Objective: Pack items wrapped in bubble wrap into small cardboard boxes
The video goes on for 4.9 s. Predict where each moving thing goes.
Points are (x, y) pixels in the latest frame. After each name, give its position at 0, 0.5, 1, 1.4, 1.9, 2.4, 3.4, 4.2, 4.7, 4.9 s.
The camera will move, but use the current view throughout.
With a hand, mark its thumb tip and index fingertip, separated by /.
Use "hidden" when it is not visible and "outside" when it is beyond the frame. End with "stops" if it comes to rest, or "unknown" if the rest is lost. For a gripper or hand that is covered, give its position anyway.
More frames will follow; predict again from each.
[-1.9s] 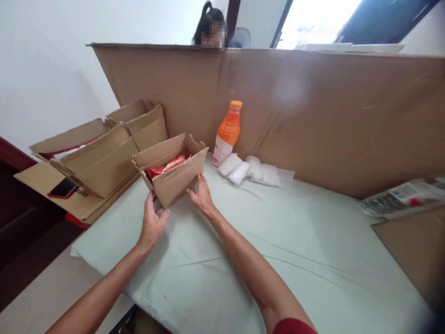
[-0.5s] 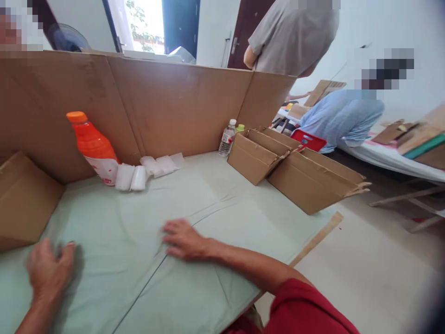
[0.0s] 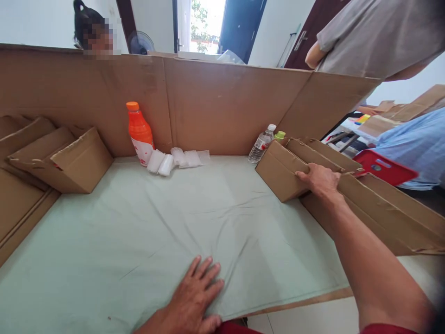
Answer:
small cardboard box with white carton: (285, 171) (242, 196) (193, 233) (163, 199) (162, 202) (151, 195) (164, 173) stops
bubble wrap strip: (179, 158) (179, 158) (179, 158) (179, 158) (179, 157) (215, 191) (212, 191) (204, 209) (202, 212) (199, 218)
left hand: (216, 319)/(223, 281) (169, 244)/(164, 223) (164, 244)/(158, 230) (147, 220)/(139, 213) (144, 222)/(135, 217) (144, 219)/(135, 212) (151, 220)/(140, 208) (177, 249)/(182, 230) (175, 247)/(180, 227) (174, 262)/(180, 230)
right hand: (293, 164)/(301, 170) (253, 209)/(250, 214) (235, 236)/(224, 228) (203, 204)/(195, 203) (184, 164)/(178, 161) (231, 193)/(232, 189) (211, 210)/(212, 202) (208, 240)/(206, 225) (202, 236)/(200, 233) (199, 256)/(195, 255)

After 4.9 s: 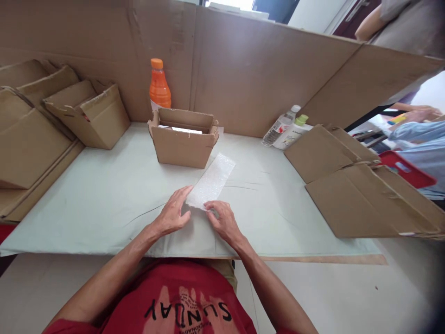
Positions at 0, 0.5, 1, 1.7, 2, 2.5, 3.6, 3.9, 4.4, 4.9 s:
small cardboard box with white carton: (184, 139) (184, 139) (184, 139) (184, 139) (184, 139) (184, 139) (184, 139) (184, 139) (188, 140) (190, 173)
bubble wrap strip: (211, 182) (206, 212) (205, 213) (198, 212) (198, 206) (203, 210) (205, 221) (203, 222) (220, 209) (274, 166)
left hand: (187, 212)/(193, 188) (187, 231)/(192, 211) (186, 243)/(194, 222) (185, 234)/(190, 219) (188, 222)/(189, 207) (192, 218)/(194, 202) (200, 231)/(193, 202) (194, 228)/(196, 200) (174, 140)/(184, 122) (169, 191)/(186, 173)
right hand: (207, 212)/(204, 211) (215, 239)/(214, 227) (208, 245)/(201, 239) (206, 239)/(203, 229) (205, 234)/(202, 225) (210, 231)/(210, 220) (207, 223)/(208, 216) (210, 220)/(210, 210) (229, 206)/(230, 203) (270, 167)/(282, 149)

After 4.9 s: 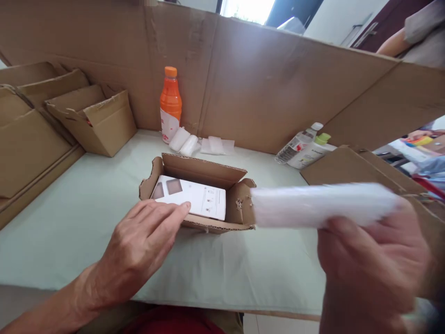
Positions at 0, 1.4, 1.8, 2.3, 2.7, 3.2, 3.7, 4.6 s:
small cardboard box with white carton: (197, 196) (192, 199) (193, 199) (190, 198) (191, 198) (189, 200) (195, 201) (166, 184)
bubble wrap strip: (321, 206) (241, 207) (240, 197) (238, 203) (238, 206) (231, 212) stops
left hand: (170, 224)/(196, 206) (165, 219)/(183, 211) (166, 219)/(182, 211) (166, 219)/(182, 211) (167, 220)/(183, 211) (167, 221)/(183, 212) (168, 221)/(184, 211) (138, 233)/(121, 210)
right hand: (317, 208)/(333, 182) (244, 202)/(247, 209) (246, 189)/(251, 200) (238, 197)/(235, 190) (238, 201)/(227, 194) (233, 205)/(227, 206) (247, 206)/(236, 201) (201, 195)/(201, 189)

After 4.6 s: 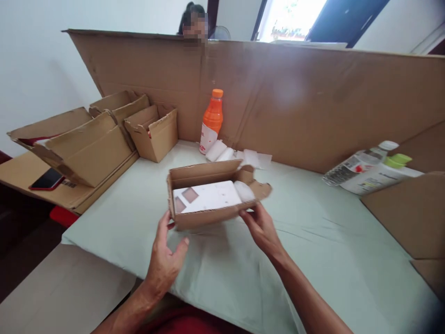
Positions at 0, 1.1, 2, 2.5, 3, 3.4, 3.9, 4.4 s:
small cardboard box with white carton: (212, 196) (117, 164) stops
small cardboard box with purple-white packs: (431, 281) (431, 281) (431, 281) outside (322, 259) (274, 218) (279, 217) (279, 216)
left hand: (182, 235)/(169, 212) (141, 213)/(131, 199) (233, 298)/(242, 280) outside/(255, 327) (214, 290)/(218, 264) (209, 254)/(209, 229) (225, 249)/(225, 219) (223, 249)/(224, 221)
right hand: (240, 210)/(239, 204) (150, 205)/(147, 193) (344, 302)/(340, 285) outside (365, 284)/(353, 272) (328, 265)/(328, 247) (287, 258)/(288, 247) (286, 257)/(288, 246)

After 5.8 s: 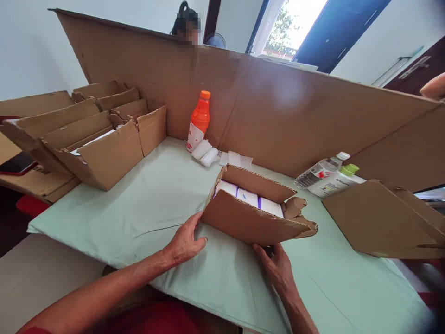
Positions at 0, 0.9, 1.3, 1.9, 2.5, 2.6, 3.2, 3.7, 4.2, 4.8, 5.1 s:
small cardboard box with purple-white packs: (254, 209) (254, 191) (256, 188) (251, 187) stops
bubble wrap strip: (202, 150) (205, 154) (182, 208) (181, 209) (201, 235) (201, 234) (204, 239) (173, 252) (176, 217) (175, 214) (171, 225)
left hand: (202, 237)/(205, 210) (202, 166)/(202, 159) (157, 201)/(155, 196) (173, 205)/(172, 189) (175, 225)/(179, 203) (196, 246)/(205, 222) (158, 208)/(170, 201) (169, 197)/(183, 193) (161, 243)/(170, 228) (159, 251)/(169, 232) (158, 246)/(168, 232)
right hand: (255, 240)/(259, 238) (254, 222)/(257, 221) (252, 222)/(257, 221) (234, 247)/(238, 232) (210, 234)/(210, 228) (211, 237)/(210, 232) (236, 254)/(236, 245) (175, 316)/(171, 293) (199, 257)/(197, 232) (184, 245)/(171, 240) (189, 253)/(181, 241)

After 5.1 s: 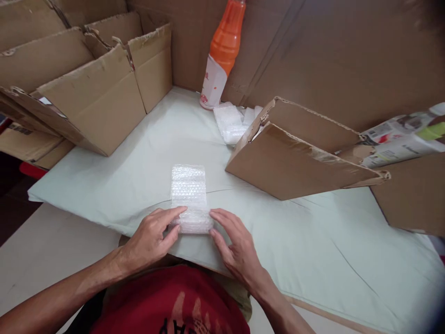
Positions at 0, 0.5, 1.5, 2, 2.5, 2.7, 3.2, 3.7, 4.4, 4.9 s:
small cardboard box with purple-white packs: (299, 151) (299, 151) (299, 151) (299, 151) (297, 172) (288, 178) (307, 181) (281, 182) stops
bubble wrap strip: (191, 199) (191, 206) (206, 229) (255, 230) (373, 223) outside (286, 174) (289, 182) (289, 176) (278, 174)
left hand: (177, 222)/(188, 208) (175, 231)/(188, 215) (197, 225)/(196, 193) (272, 159)/(323, 137) (265, 181)/(308, 185) (252, 195)/(283, 207) (282, 189)/(285, 189) (278, 172)/(305, 179) (267, 138)/(278, 156) (243, 162)/(246, 167)
right hand: (215, 231)/(205, 219) (202, 229)/(192, 221) (213, 246)/(215, 212) (270, 238)/(266, 236) unknown

